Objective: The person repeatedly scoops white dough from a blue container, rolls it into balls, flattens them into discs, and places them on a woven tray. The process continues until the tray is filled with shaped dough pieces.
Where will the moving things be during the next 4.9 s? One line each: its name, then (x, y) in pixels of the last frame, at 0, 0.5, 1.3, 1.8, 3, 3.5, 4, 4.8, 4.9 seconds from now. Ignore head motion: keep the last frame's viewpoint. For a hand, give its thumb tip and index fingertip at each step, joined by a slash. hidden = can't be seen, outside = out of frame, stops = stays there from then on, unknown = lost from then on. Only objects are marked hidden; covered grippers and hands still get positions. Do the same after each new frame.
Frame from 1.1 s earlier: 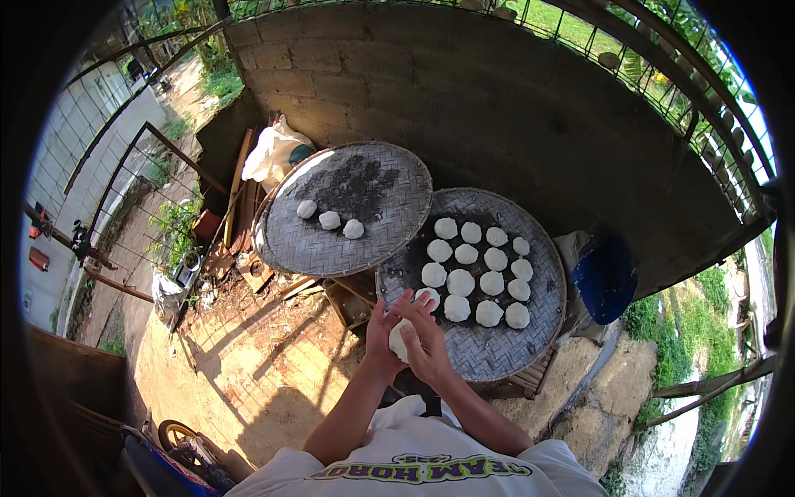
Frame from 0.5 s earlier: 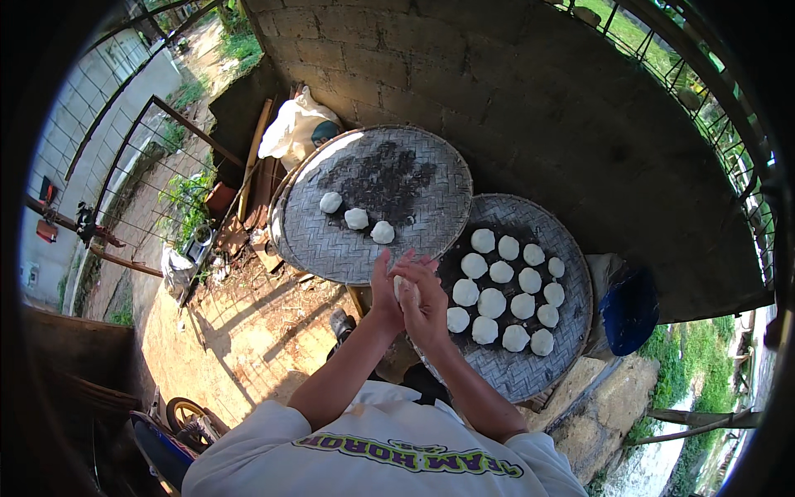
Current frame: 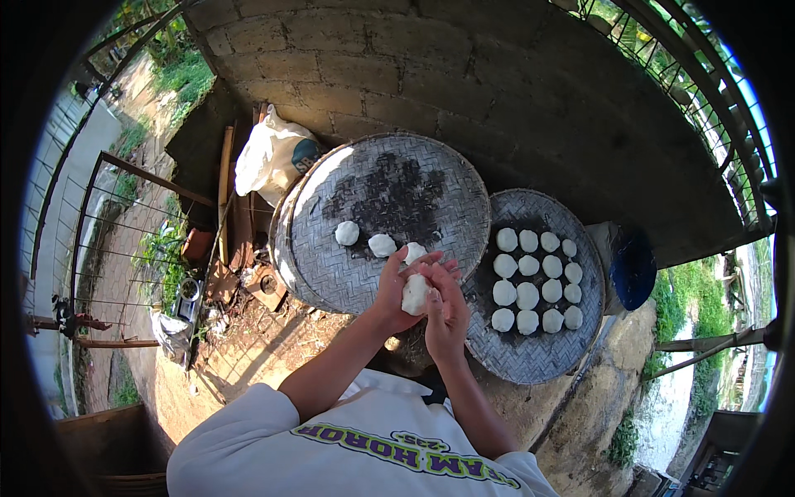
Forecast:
small white dough ball: (416, 294) (420, 303) (332, 216) (333, 226) (326, 214) stops
woven tray with sixteen dough pieces: (530, 286) (530, 286) (530, 286) (530, 286) (530, 286) (530, 286) (534, 291) (555, 294) (553, 291)
woven tray with a few dough pieces: (388, 224) (388, 224) (388, 224) (388, 224) (388, 224) (402, 226) (413, 221) (421, 215) (417, 212)
left hand: (406, 246)/(440, 256) (396, 254)/(429, 260) (342, 218)/(339, 213) (336, 234)/(339, 222) (364, 297)/(363, 276) (434, 302)/(437, 285) (442, 282)/(440, 274) (439, 262)/(437, 256) (436, 256)/(434, 251)
right hand: (431, 284)/(436, 259) (412, 295)/(417, 275) (437, 274)/(456, 264) (416, 403)/(424, 403) (550, 360)/(562, 346) (538, 410)/(535, 407) (572, 357)/(568, 362) (580, 370)/(574, 374) (580, 371)/(574, 374)

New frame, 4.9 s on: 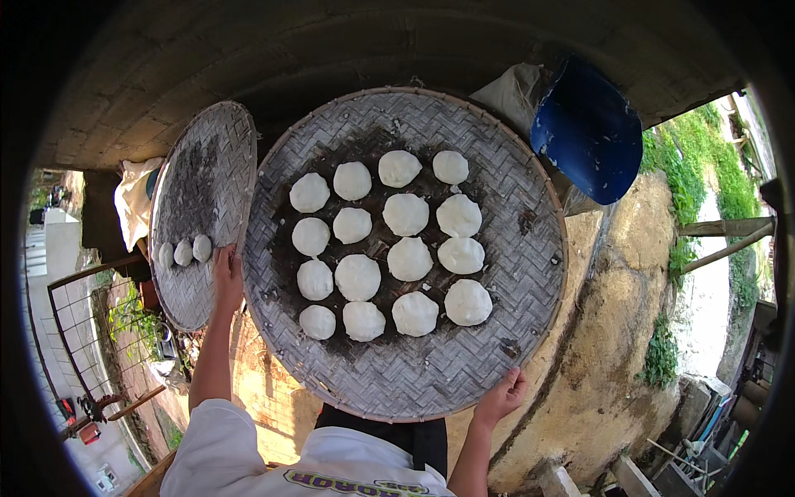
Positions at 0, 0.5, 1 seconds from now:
woven tray with sixteen dough pieces: (401, 253) (386, 247) (392, 247)
left hand: (235, 255)/(233, 248) (229, 244)/(225, 239) (246, 277)/(248, 280)
right hand: (517, 368)/(510, 370) (530, 360)/(527, 358) (547, 319)/(539, 330)

